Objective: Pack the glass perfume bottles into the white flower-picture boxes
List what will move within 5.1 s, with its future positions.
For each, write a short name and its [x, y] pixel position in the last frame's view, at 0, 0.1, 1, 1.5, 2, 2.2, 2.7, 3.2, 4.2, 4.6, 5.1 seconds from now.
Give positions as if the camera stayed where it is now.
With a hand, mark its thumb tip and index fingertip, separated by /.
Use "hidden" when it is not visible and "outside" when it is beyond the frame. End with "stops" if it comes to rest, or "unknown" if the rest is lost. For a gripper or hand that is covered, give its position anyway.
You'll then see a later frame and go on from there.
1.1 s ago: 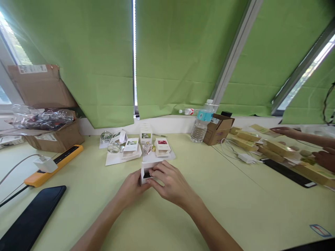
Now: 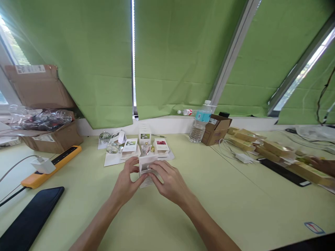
left hand: [146, 174]/[140, 158] [145, 173]/[139, 160] [143, 172]/[145, 166] [142, 170]/[145, 165] [142, 168]/[144, 164] [142, 167]/[143, 165] [141, 166]/[142, 163] [141, 165]/[141, 164] [141, 166]/[142, 164] [142, 166]/[143, 164] [139, 166]/[142, 162]
right hand: [153, 175]/[149, 168] [154, 173]/[150, 166] [156, 170]/[155, 168] [159, 168]/[154, 164] [160, 165]/[156, 159] [160, 165]/[156, 160] [159, 164]/[157, 162] [159, 165]/[157, 163] [160, 166]/[155, 162] stops

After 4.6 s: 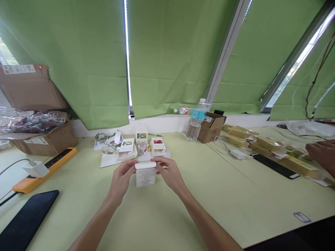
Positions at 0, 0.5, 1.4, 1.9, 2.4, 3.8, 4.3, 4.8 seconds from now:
left hand: [138, 166]/[139, 164] [134, 166]/[138, 162] [139, 169]/[141, 166] [138, 166]/[138, 160] [140, 167]/[140, 163] [139, 168]/[141, 167] [145, 175]/[144, 162] [144, 179]/[146, 171]
right hand: [156, 165]/[150, 161] [157, 163]/[151, 160] [153, 165]/[149, 163] [154, 164]/[151, 160] [154, 165]/[151, 160] [151, 165]/[149, 158] [147, 176]/[144, 163] [154, 162]/[148, 163]

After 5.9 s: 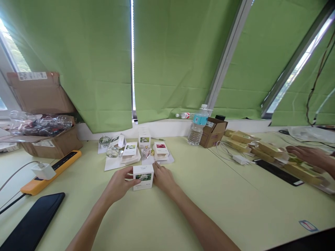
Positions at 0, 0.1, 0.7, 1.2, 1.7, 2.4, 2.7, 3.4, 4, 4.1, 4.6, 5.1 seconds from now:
white box with green flower picture: [143, 177] [143, 177] [139, 172] [137, 156] [146, 141] [147, 144] stops
white box with pink flower picture: [161, 149] [161, 149] [167, 153] [170, 154] [171, 154] [171, 154] [171, 154] [171, 154] [171, 154] [169, 158] [162, 172] [155, 174]
round glass perfume bottle: [146, 153] [146, 153] [152, 157] [155, 158] [158, 157] [158, 157] [158, 157] [158, 157] [158, 157] [154, 163] [138, 180] [130, 185]
gold perfume cap: [153, 153] [153, 153] [159, 157] [162, 158] [163, 157] [163, 157] [163, 157] [163, 157] [163, 157] [160, 163] [149, 178] [141, 182]
flat white cardboard insert: [158, 160] [158, 161] [163, 164] [165, 165] [165, 166] [165, 166] [165, 166] [165, 166] [166, 170] [165, 171] [157, 190] [149, 193]
left hand: [140, 179]/[142, 174] [140, 179]/[142, 173] [137, 174]/[139, 167] [138, 157]/[136, 151] [148, 142]/[144, 140] [145, 141]/[144, 142] [143, 140]/[141, 141] [154, 170]/[153, 171] [153, 185]/[156, 178] [152, 189]/[154, 181] [136, 212]/[141, 201] [125, 202]/[121, 207]
right hand: [153, 174]/[153, 167] [154, 174]/[153, 168] [160, 170]/[163, 174] [163, 170]/[166, 177] [158, 184]/[160, 189] [157, 184]/[159, 189] [157, 184]/[159, 189] [159, 186]/[160, 189] [162, 187]/[167, 195] [163, 182]/[170, 192] [165, 167]/[171, 179] [154, 177]/[154, 182]

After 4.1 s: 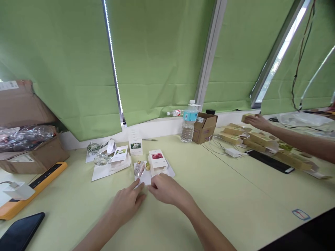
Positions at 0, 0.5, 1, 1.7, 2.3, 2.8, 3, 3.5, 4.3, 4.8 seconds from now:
white box with pink flower picture: [158, 160] [147, 177] [140, 181] [137, 180] [137, 180] [137, 180] [137, 180] [137, 180] [140, 180] [140, 180]
round glass perfume bottle: [139, 169] [123, 189] [116, 195] [110, 197] [94, 193] [92, 194] stops
gold perfume cap: [148, 167] [135, 185] [128, 190] [129, 190] [127, 190] [112, 202] [98, 210] [95, 211] stops
flat white cardboard insert: [152, 176] [139, 201] [116, 212] stops
left hand: [142, 195]/[145, 186] [122, 224]/[130, 211] [110, 215]/[106, 221] [112, 199]/[107, 202] [99, 193]/[90, 205] [96, 194]/[89, 200] [97, 192]/[88, 203] [96, 192]/[86, 185] [133, 190]/[132, 188] [136, 188]/[135, 186]
right hand: [152, 187]/[159, 197] [153, 171]/[160, 183] [142, 183]/[142, 188] [130, 197]/[128, 181] [130, 191]/[129, 196] [112, 205]/[114, 206] [100, 214]/[102, 214] [104, 203]/[105, 205] [148, 172]/[155, 181] [148, 178]/[154, 186]

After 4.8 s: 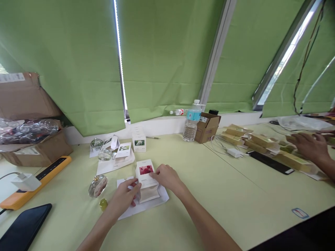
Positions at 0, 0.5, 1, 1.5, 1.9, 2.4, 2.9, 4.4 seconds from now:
white box with pink flower picture: [147, 176] [145, 173] [141, 168] [138, 169] [137, 170] [132, 169] [133, 169] [129, 169]
left hand: [141, 183]/[139, 182] [143, 183]/[141, 182] [137, 175]/[137, 174] [136, 175]/[136, 170] [135, 174]/[139, 172] [132, 173]/[134, 171] [132, 173]/[135, 173] [132, 174]/[135, 174]
right hand: [152, 174]/[159, 183] [149, 173]/[155, 177] [150, 165]/[151, 167] [147, 168]/[147, 174] [146, 168]/[147, 177] [145, 170]/[143, 165] [143, 181]/[138, 167] [137, 187]/[143, 156]

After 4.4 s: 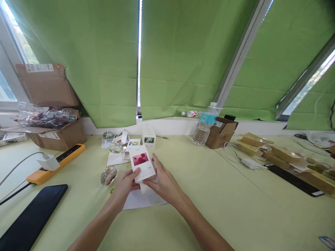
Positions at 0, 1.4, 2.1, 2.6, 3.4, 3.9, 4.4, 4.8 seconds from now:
left hand: [142, 169]/[144, 170] [141, 168]/[142, 165] [139, 165]/[141, 164] [139, 165]/[135, 160] [143, 170]/[142, 154] [140, 166]/[142, 154] [141, 168]/[139, 152] [141, 169]/[139, 152]
right hand: [146, 182]/[154, 153] [146, 179]/[156, 153] [153, 170]/[152, 156] [153, 171]/[151, 158] [154, 178]/[150, 161] [154, 171]/[150, 162] [151, 173]/[148, 167] [152, 172]/[148, 168]

